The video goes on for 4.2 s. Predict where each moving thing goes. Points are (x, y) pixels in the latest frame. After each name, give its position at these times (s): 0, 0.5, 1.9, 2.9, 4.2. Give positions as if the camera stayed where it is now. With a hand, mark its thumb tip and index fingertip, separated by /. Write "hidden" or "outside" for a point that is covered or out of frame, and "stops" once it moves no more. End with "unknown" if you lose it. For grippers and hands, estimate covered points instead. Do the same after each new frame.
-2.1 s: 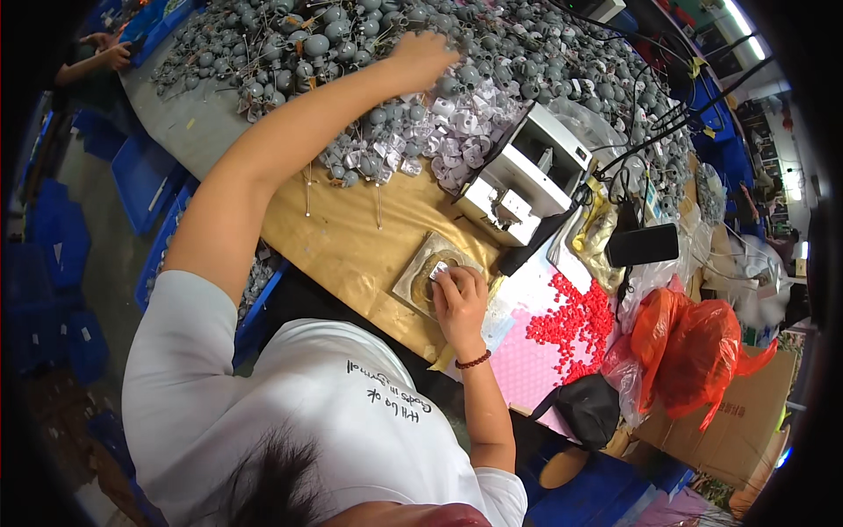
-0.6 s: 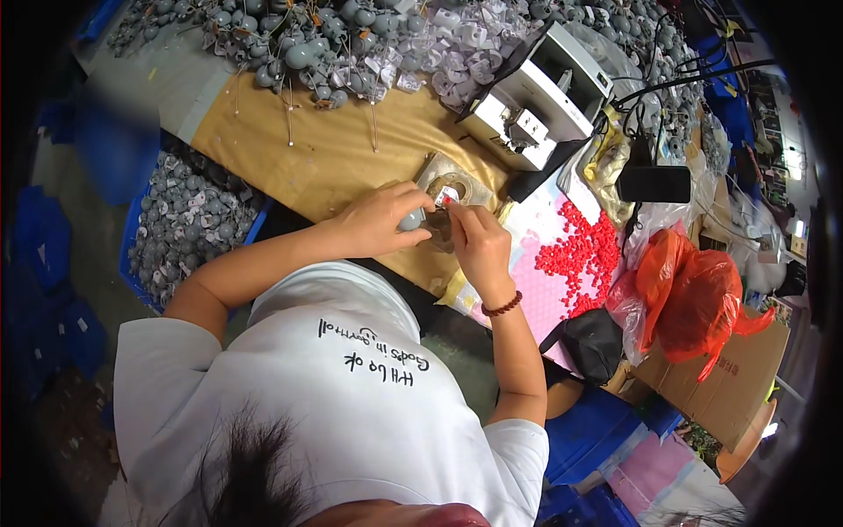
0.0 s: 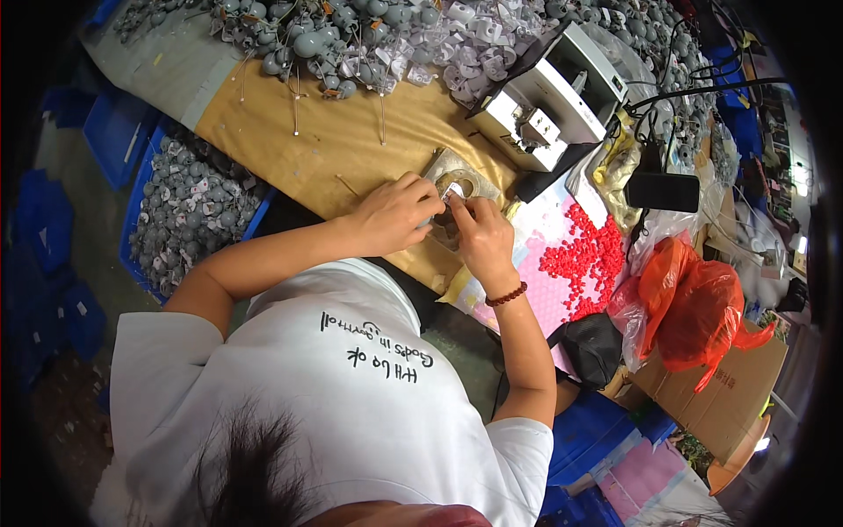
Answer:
black electric screwdriver: (553, 169) (553, 169) (553, 169) (644, 195) (559, 211)
gray round plastic part with cord: (425, 220) (494, 212) (466, 191) (458, 201) (459, 199)
left hand: (425, 231)/(437, 212) (431, 214)/(455, 199) (432, 215)/(445, 202) (448, 204)/(464, 185) (451, 203)/(466, 186)
right hand: (462, 222)/(455, 198) (480, 222)/(487, 202) (460, 200)/(476, 193) (627, 158)/(660, 162) (492, 190)/(532, 166)

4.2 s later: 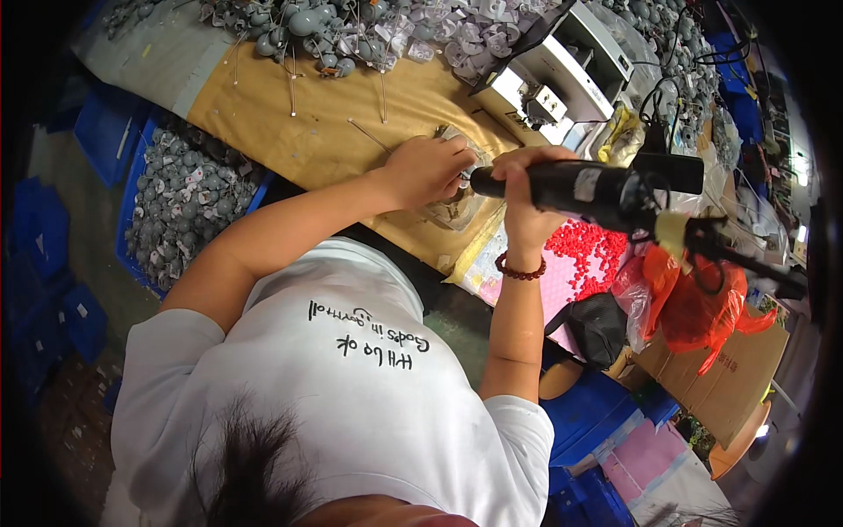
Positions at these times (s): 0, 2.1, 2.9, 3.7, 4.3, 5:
black electric screwdriver: (573, 188) (567, 147) stops
gray round plastic part with cord: (464, 178) (154, 171) hidden hidden hidden hidden
left hand: (455, 182)/(471, 164) (160, 173)/(146, 156) (455, 63)/(471, 53) (443, 183)/(442, 175) outside outside
right hand: (501, 167)/(542, 143) (567, 170)/(561, 160) (575, 213)/(576, 210) (501, 205)/(505, 199) (453, 190)/(458, 180) (484, 197)/(492, 187)

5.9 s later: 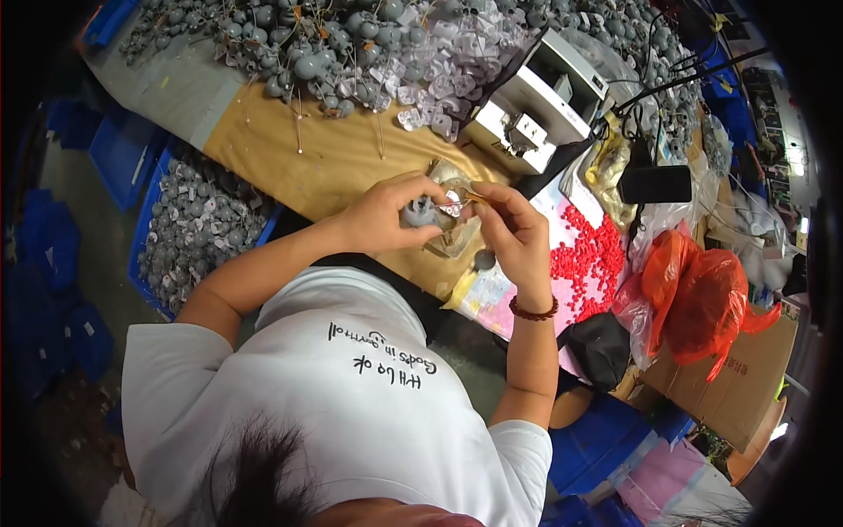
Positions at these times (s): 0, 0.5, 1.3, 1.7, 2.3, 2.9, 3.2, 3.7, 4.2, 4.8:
black electric screwdriver: (551, 169) (551, 169) (551, 169) (551, 169) (551, 169) (551, 169) (556, 169) (620, 165) (575, 153) (553, 197)
gray round plastic part with cord: (419, 211) (416, 220) (489, 226) (505, 215) (472, 203) (465, 201) stops
left hand: (435, 237)/(444, 202) (424, 237)/(429, 205) (429, 222)/(453, 207) (429, 219)/(453, 207) (428, 219)/(447, 209) (447, 210)/(459, 195) stops
right hand: (477, 212)/(468, 192) (459, 221)/(453, 203) (494, 239)/(500, 214) (499, 221)/(505, 209) (470, 214)/(482, 186) (471, 204)/(486, 180) (556, 159)/(574, 160) (601, 134)/(629, 126) (539, 133)/(566, 115) (490, 186)/(526, 158)

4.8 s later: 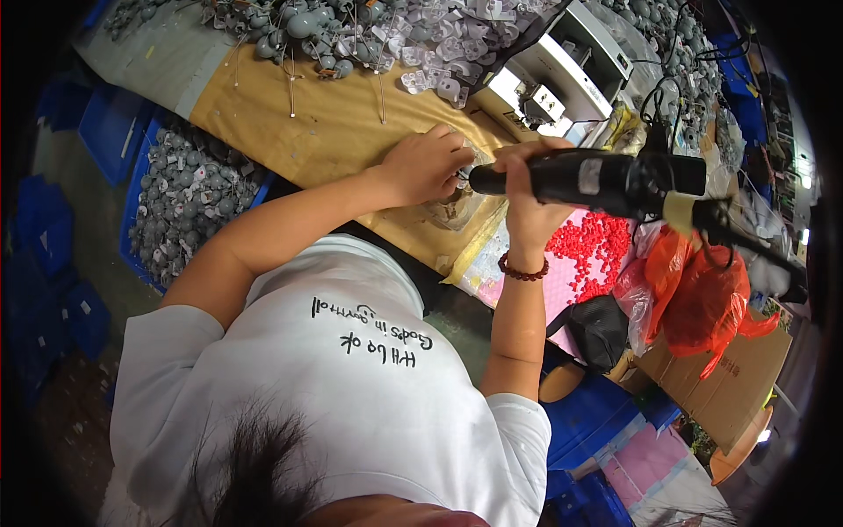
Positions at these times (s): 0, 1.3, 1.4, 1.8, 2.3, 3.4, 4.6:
black electric screwdriver: (573, 180) (571, 150) stops
gray round plastic part with cord: (464, 174) (466, 174) (463, 177) (448, 184) hidden hidden hidden
small white plastic plate: hidden hidden hidden hidden hidden (437, 163) (455, 176)
left hand: (449, 179)/(464, 165) (448, 184)/(462, 169) (448, 185)/(462, 168) (427, 192)/(445, 176) (339, 122)/(357, 106) (424, 175)/(440, 157) outside
right hand: (501, 160)/(542, 132) (542, 161)/(553, 153) (491, 167)/(500, 158) (494, 153)/(485, 154) (527, 197)/(524, 192) (504, 198)/(509, 194) (491, 185)/(494, 176)

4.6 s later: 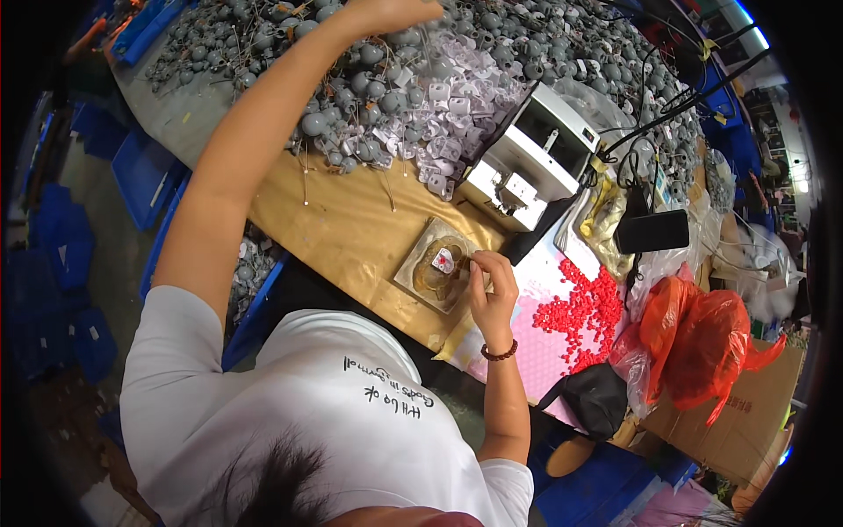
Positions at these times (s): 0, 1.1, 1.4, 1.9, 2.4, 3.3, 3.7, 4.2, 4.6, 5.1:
gray round plastic part with cord: hidden hidden hidden hidden hidden hidden hidden hidden (523, 171) (441, 249)
tangled bunch of gray corded parts: (411, 50) (391, 18) (421, 102) (397, 29) (391, 39) (350, 28) (335, 33) (306, 54) hidden hidden
left hand: (412, 20)/(421, 7) outside (396, 41)/(410, 39) outside (369, 2)/(380, 0) outside outside outside (524, 200)/(557, 203) (403, 281)/(411, 278)
right hand: (473, 267)/(476, 258) (467, 273)/(467, 266) (462, 274)/(462, 268) (462, 278)/(462, 273) (454, 280)/(453, 274) (458, 282)/(458, 277) (464, 282)/(464, 278) (460, 277)/(460, 270) (501, 215)/(549, 175) (463, 280)/(461, 270)

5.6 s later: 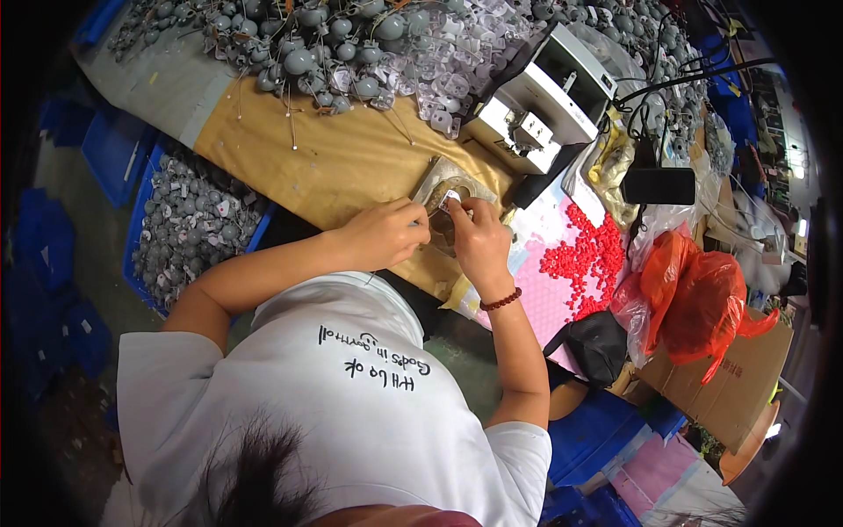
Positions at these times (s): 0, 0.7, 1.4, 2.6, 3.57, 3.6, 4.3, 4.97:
black electric screwdriver: (547, 173) (547, 173) (547, 173) (547, 173) (623, 125) (623, 120) (569, 209) (535, 237)
gray round plastic part with cord: (416, 224) (484, 232) (508, 218) (459, 210) stops
left hand: (411, 247)/(419, 243) (432, 223)/(448, 205) (430, 222)/(447, 208) (445, 215)/(466, 197) (450, 210)/(459, 197) stops
right hand: (460, 224)/(454, 203) (493, 248)/(499, 223) (506, 227)/(510, 206) (517, 191)/(534, 178) (591, 96)/(621, 91) (588, 96)/(617, 89) (510, 186)/(558, 159) (472, 212)/(508, 197)

